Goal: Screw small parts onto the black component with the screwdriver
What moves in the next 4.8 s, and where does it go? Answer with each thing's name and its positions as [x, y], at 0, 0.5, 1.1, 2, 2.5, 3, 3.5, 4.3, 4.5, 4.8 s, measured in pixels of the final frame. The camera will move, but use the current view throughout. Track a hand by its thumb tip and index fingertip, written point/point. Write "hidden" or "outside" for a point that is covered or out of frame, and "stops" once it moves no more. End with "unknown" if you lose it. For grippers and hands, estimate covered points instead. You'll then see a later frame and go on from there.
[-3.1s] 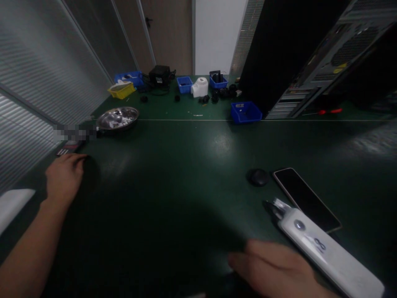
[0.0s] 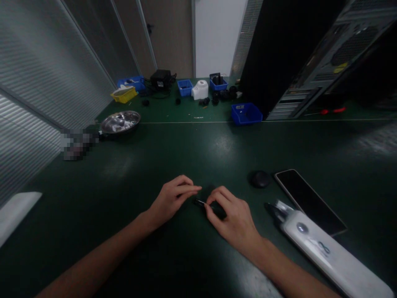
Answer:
small black component: [197, 201] [196, 203] [193, 202] [78, 164] [74, 165] [72, 163] [74, 162] [77, 163] stops
left hand: [194, 194]/[203, 189] [191, 205]/[205, 197] [193, 205]/[200, 199] [81, 163]/[78, 161] [78, 163]/[77, 160] [78, 161]/[75, 158] [79, 162]/[77, 157] [80, 164]/[82, 159] stops

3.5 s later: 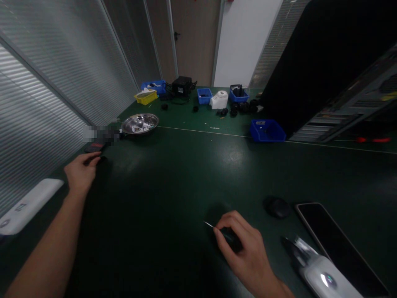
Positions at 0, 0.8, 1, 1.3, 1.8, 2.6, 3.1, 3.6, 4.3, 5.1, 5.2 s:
small black component: [95, 157] [98, 158] [97, 159] [97, 160] [96, 159] [96, 160] [96, 159] [96, 157] [101, 158] [201, 224] [202, 223]
left hand: [100, 158]/[98, 153] [100, 160]/[102, 155] [101, 160]/[101, 155] [100, 161]/[101, 157] [100, 159]/[99, 154] [97, 160]/[98, 157] [103, 156]/[99, 157] [103, 156]/[100, 154] [103, 157]/[102, 155] [205, 229]/[213, 220] [204, 228]/[212, 221]

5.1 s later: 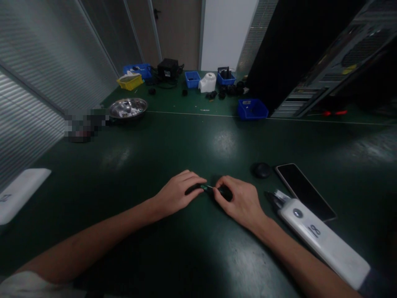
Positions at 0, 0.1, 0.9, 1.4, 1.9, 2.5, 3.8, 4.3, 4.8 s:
small black-handled screwdriver: [223, 192] [223, 192] [221, 195] [220, 196] [223, 189] [228, 184] stops
small black component: [198, 188] [199, 188] [202, 189] [203, 192] [201, 189] [207, 191] [103, 137] stops
left hand: [202, 192]/[209, 184] [201, 190]/[208, 185] [201, 193]/[209, 189] [203, 194]/[210, 191] [203, 193]/[216, 180] [204, 192]/[214, 188] [108, 136]/[107, 133] [108, 140]/[110, 134] [108, 139]/[102, 134]
right hand: [216, 189]/[218, 190] [217, 189]/[219, 190] [214, 192]/[215, 193] [213, 194]/[212, 195] [216, 186]/[217, 187] [223, 179]/[225, 182] stops

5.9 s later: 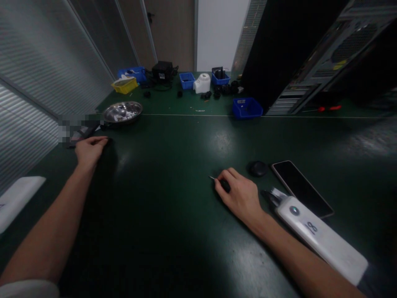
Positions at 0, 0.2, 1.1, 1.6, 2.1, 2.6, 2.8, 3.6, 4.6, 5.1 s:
small black-handled screwdriver: [223, 184] [224, 184] [221, 189] [220, 190] [220, 189] [218, 189] [218, 189] [218, 192] [223, 183] [223, 183]
small black component: [105, 141] [148, 144] [195, 185] [195, 184] [194, 184] [194, 184] [194, 185] [200, 189] [199, 189] [176, 165]
left hand: [109, 141]/[108, 138] [148, 145]/[149, 142] [203, 191]/[205, 184] [202, 188]/[205, 184] [201, 188]/[205, 183] [201, 188]/[204, 183] [200, 189]/[205, 183] [202, 194]/[210, 188] [204, 193]/[210, 189] [177, 168]/[183, 164]
right hand: [218, 180]/[220, 183] [218, 180]/[220, 183] [214, 185]/[216, 187] [214, 186]/[215, 187] [213, 186]/[214, 186] [213, 186]/[212, 187] [212, 186]/[212, 187] [210, 189]/[210, 189] [218, 180]/[218, 182] [218, 180]/[219, 182]

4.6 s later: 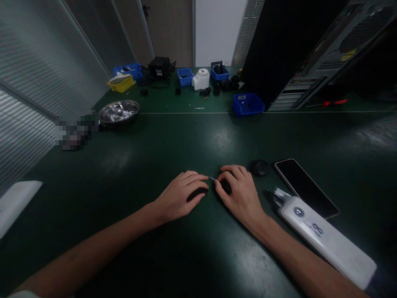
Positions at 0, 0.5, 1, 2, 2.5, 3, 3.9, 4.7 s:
small black component: [199, 191] [174, 167] [96, 145] [96, 145] [97, 145] [90, 145] [99, 144] [192, 180]
left hand: [204, 196]/[210, 191] [176, 169]/[182, 165] [103, 144]/[100, 140] [100, 144]/[99, 141] [97, 146]/[100, 141] [99, 143]/[95, 142] [105, 144]/[101, 142] [191, 184]/[197, 178]

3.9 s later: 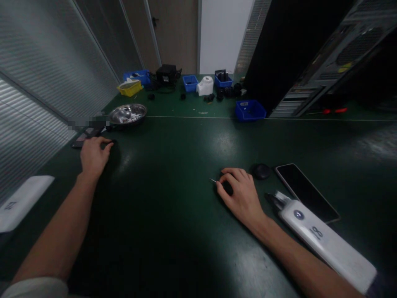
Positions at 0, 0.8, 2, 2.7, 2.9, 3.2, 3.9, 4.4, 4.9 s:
small black component: [108, 144] [195, 180] [204, 182] [150, 155] [101, 153] [89, 153] stops
left hand: [114, 144]/[109, 142] [194, 184]/[200, 178] [196, 190]/[209, 179] [149, 160]/[154, 152] [107, 154]/[107, 147] [96, 153]/[94, 149] stops

